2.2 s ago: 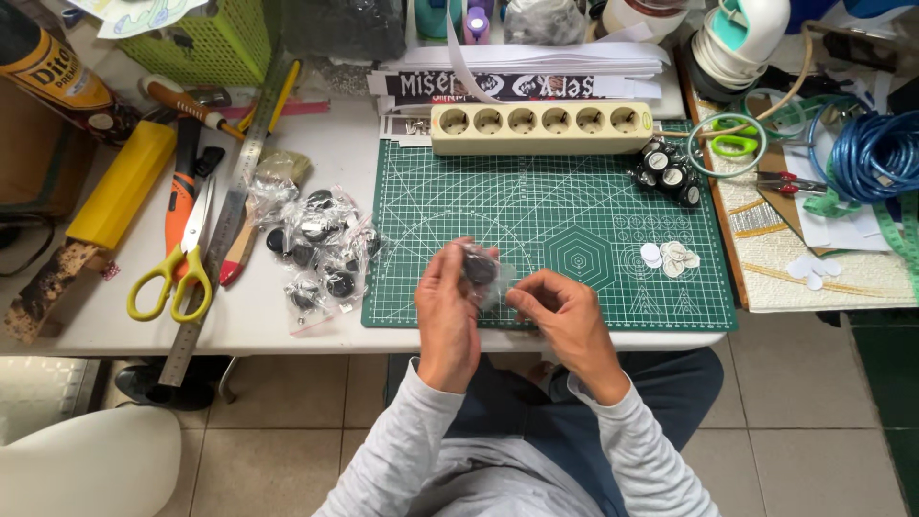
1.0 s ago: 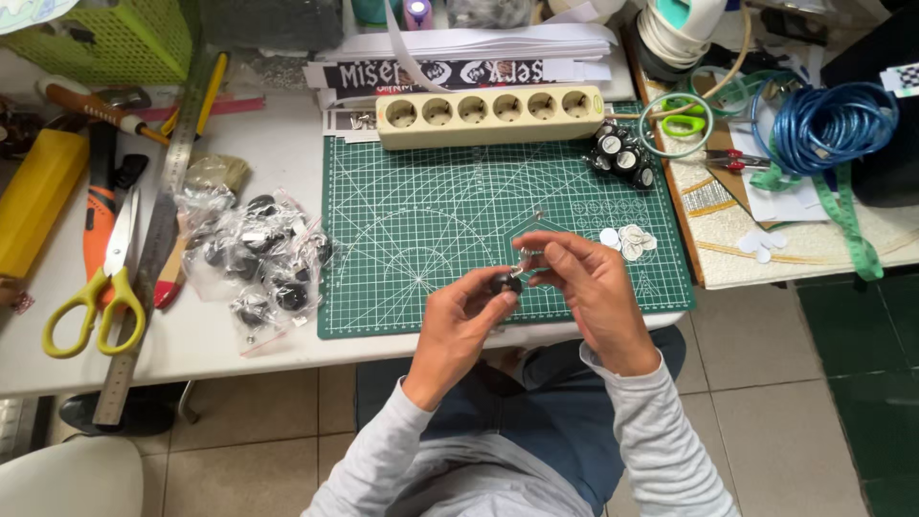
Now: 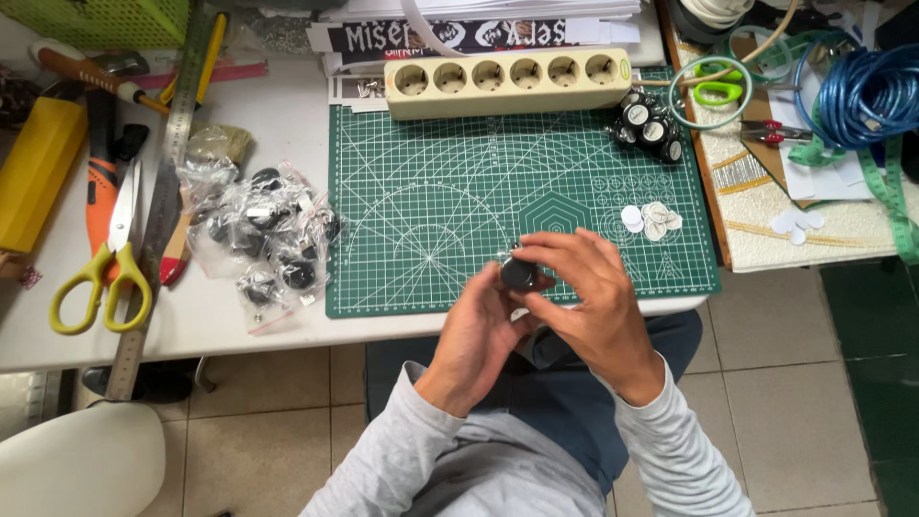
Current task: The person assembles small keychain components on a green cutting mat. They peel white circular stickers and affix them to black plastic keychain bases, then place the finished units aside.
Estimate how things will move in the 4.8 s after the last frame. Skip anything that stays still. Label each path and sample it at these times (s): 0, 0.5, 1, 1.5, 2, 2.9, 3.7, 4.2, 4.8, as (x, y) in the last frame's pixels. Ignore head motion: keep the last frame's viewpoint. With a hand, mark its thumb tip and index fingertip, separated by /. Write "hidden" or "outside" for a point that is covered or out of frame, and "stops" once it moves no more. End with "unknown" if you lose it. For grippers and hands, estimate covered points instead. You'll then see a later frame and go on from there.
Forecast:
black round badge reel: (520, 273) (517, 232) (512, 214) (506, 207) (506, 212) (509, 213) (512, 203) stops
left hand: (492, 264)/(529, 268) (500, 210)/(513, 210) (487, 164)/(487, 155) (489, 207)/(488, 177) (491, 209)/(488, 188) (492, 212)/(492, 186) (506, 188)/(496, 183) stops
right hand: (522, 295)/(524, 253) (513, 254)/(521, 204) (505, 231)/(514, 193) (511, 235)/(518, 194) (512, 240)/(517, 200) (513, 241)/(521, 201) (515, 229)/(523, 193) (682, 201)/(681, 182) (670, 233)/(677, 218)

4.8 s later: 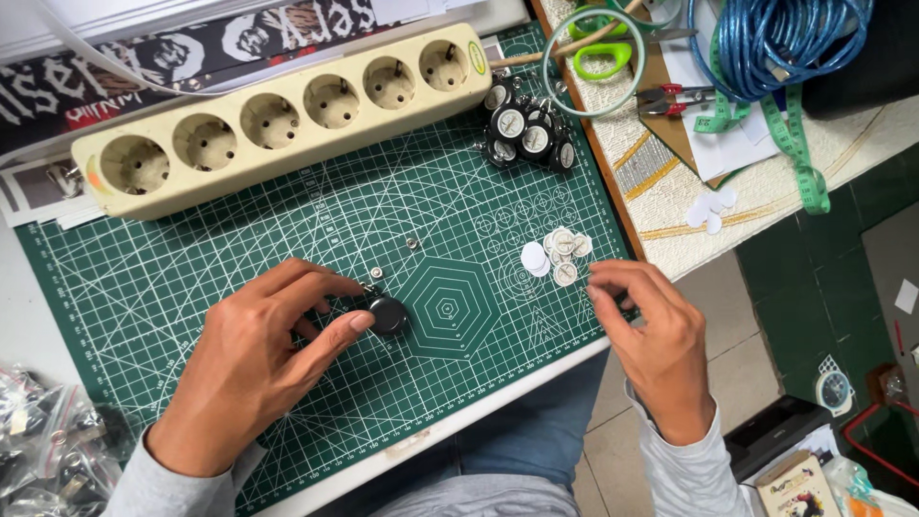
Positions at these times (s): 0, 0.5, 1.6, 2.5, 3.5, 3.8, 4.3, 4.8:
black round badge reel: (388, 316) (394, 316) (372, 334) stops
round white printed sticker: (566, 273) (567, 277) (393, 289) (354, 279) (359, 283) (361, 282) (364, 290) (364, 289)
left hand: (369, 320)/(360, 292) (375, 315)/(365, 296) (375, 309)/(380, 313) (329, 293)/(333, 280) (351, 308)/(351, 289) stops
right hand: (589, 291)/(594, 271) (565, 291)/(577, 268) (414, 294)/(407, 280) (379, 277)/(362, 264) (381, 286)/(371, 277) (383, 288)/(374, 279) (386, 295)/(373, 284) (385, 296)/(372, 285)

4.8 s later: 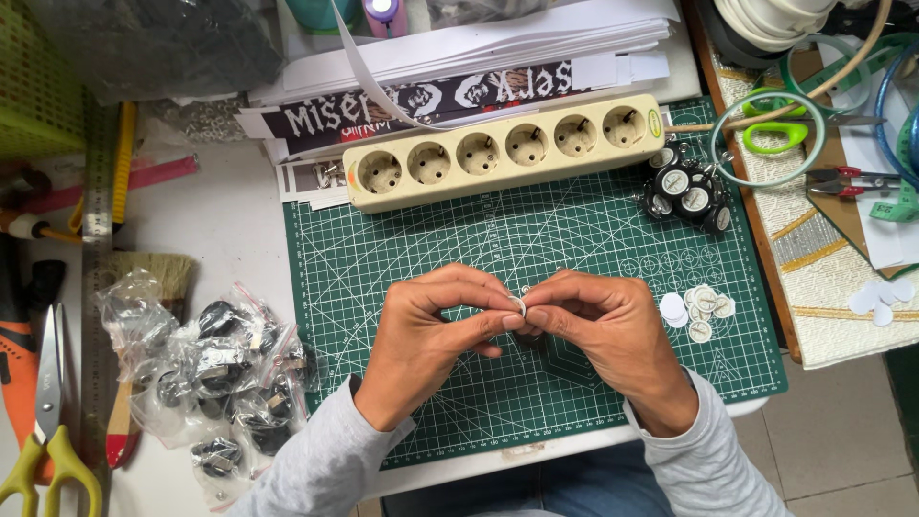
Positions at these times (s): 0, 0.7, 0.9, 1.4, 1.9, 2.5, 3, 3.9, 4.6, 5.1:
right hand: (534, 316)/(523, 306) (534, 318)/(523, 307) (534, 319)/(523, 308) (535, 319)/(524, 308) (535, 320)/(524, 309) (534, 322)/(523, 311) (535, 322)/(522, 309) (534, 324)/(521, 309) (536, 318)/(521, 306) (546, 297)/(534, 290)

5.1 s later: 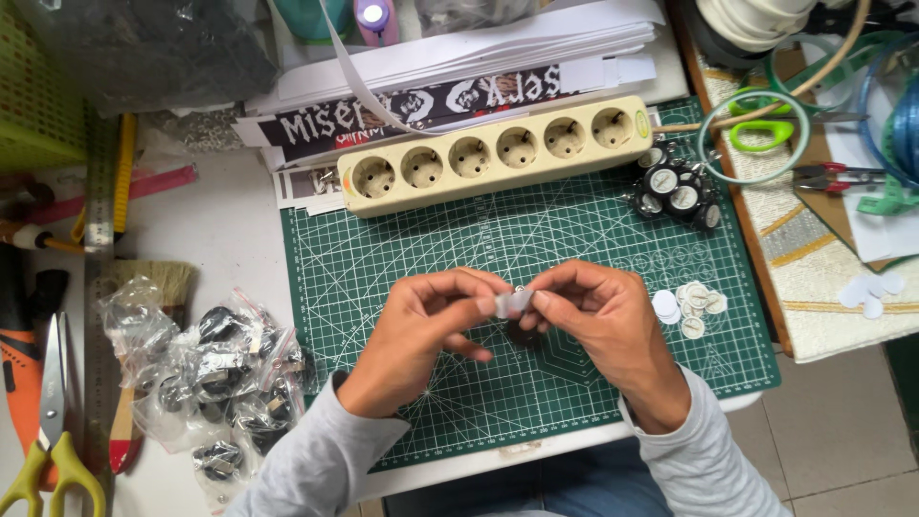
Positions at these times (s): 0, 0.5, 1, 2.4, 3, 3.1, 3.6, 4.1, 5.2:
round white printed sticker: (504, 306) (481, 287) (508, 312) (503, 303) (514, 298) (515, 297) (521, 298) (544, 318) (536, 319)
round white sticker backing paper: (523, 299) (592, 334) (879, 291) hidden hidden hidden hidden hidden hidden
left hand: (489, 301)/(499, 305) (465, 282)/(473, 286) (492, 304)/(498, 310) (494, 298)/(477, 283) (505, 301)/(490, 281) (507, 302)/(492, 279) (514, 304)/(505, 277) (507, 304)/(523, 305) (513, 317)/(518, 318)
right hand: (542, 299)/(529, 293) (627, 337)/(617, 326) (899, 301)/(905, 292) (502, 325)/(497, 277) (512, 315)/(506, 270) (513, 315)/(506, 272) (513, 314)/(509, 275) (540, 342)/(540, 307) (539, 344)/(541, 307)

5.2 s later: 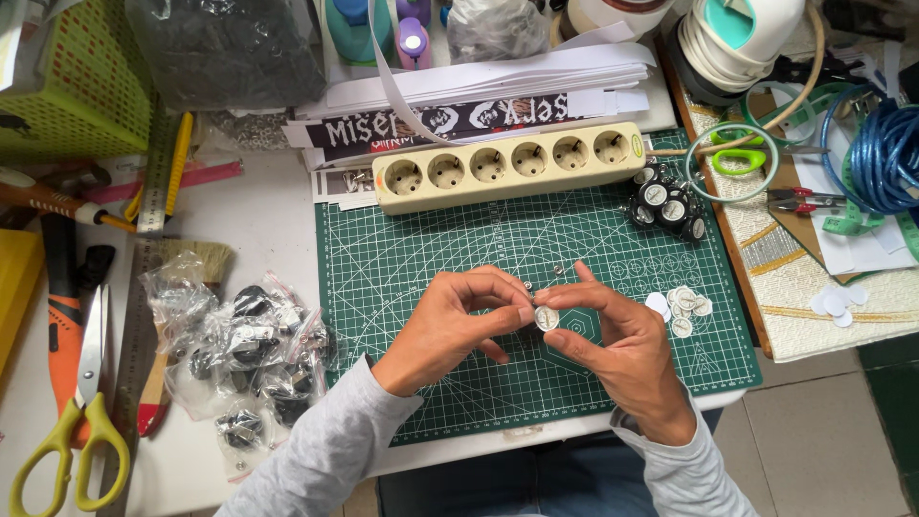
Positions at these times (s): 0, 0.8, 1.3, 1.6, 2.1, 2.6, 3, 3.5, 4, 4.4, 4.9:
round white printed sticker: (546, 317) (545, 322) (536, 329) (538, 334) (539, 337) (538, 336) (539, 339) (539, 343) (542, 351) (535, 356) (534, 356)
left hand: (526, 314)/(529, 317) (527, 318)/(532, 319) (522, 321)/(518, 332) (524, 328)/(517, 340) (525, 329)/(522, 338) (524, 332)/(520, 341) (525, 336)/(522, 345) (523, 338)/(521, 345) (525, 360)/(503, 314) (518, 354)/(504, 319) (520, 349)/(507, 318)
right hand: (549, 342)/(550, 307) (549, 345)/(550, 311) (545, 356)/(554, 308) (542, 357)/(546, 322) (546, 358)/(547, 327) (554, 356)/(553, 322) (559, 345)/(557, 310) (555, 346)/(556, 301) (556, 344)/(569, 303) (552, 352)/(568, 314) (548, 351)/(568, 318)

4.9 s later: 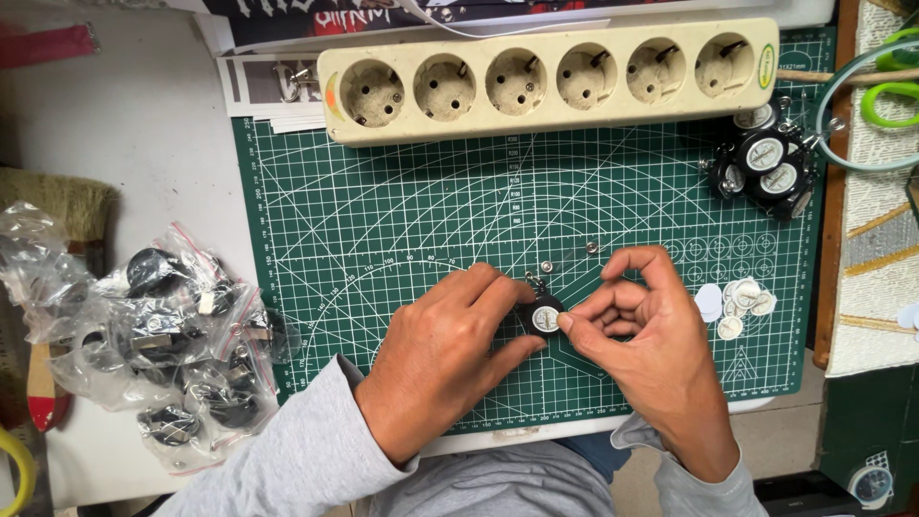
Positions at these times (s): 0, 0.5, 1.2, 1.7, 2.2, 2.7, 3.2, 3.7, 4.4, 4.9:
left hand: (538, 351)/(527, 304) (543, 352)/(527, 306) (541, 346)/(532, 301) (541, 348)/(525, 308) (546, 350)/(528, 312) (546, 351)/(527, 316) (547, 351)/(529, 316) (547, 352)/(529, 317) (540, 330)/(526, 318) (540, 329)/(526, 317)
right hand: (565, 319)/(602, 276) (566, 320)/(599, 276) (562, 322)/(596, 282) (564, 324)/(597, 284) (566, 325)/(598, 287) (566, 326)/(598, 289) stops

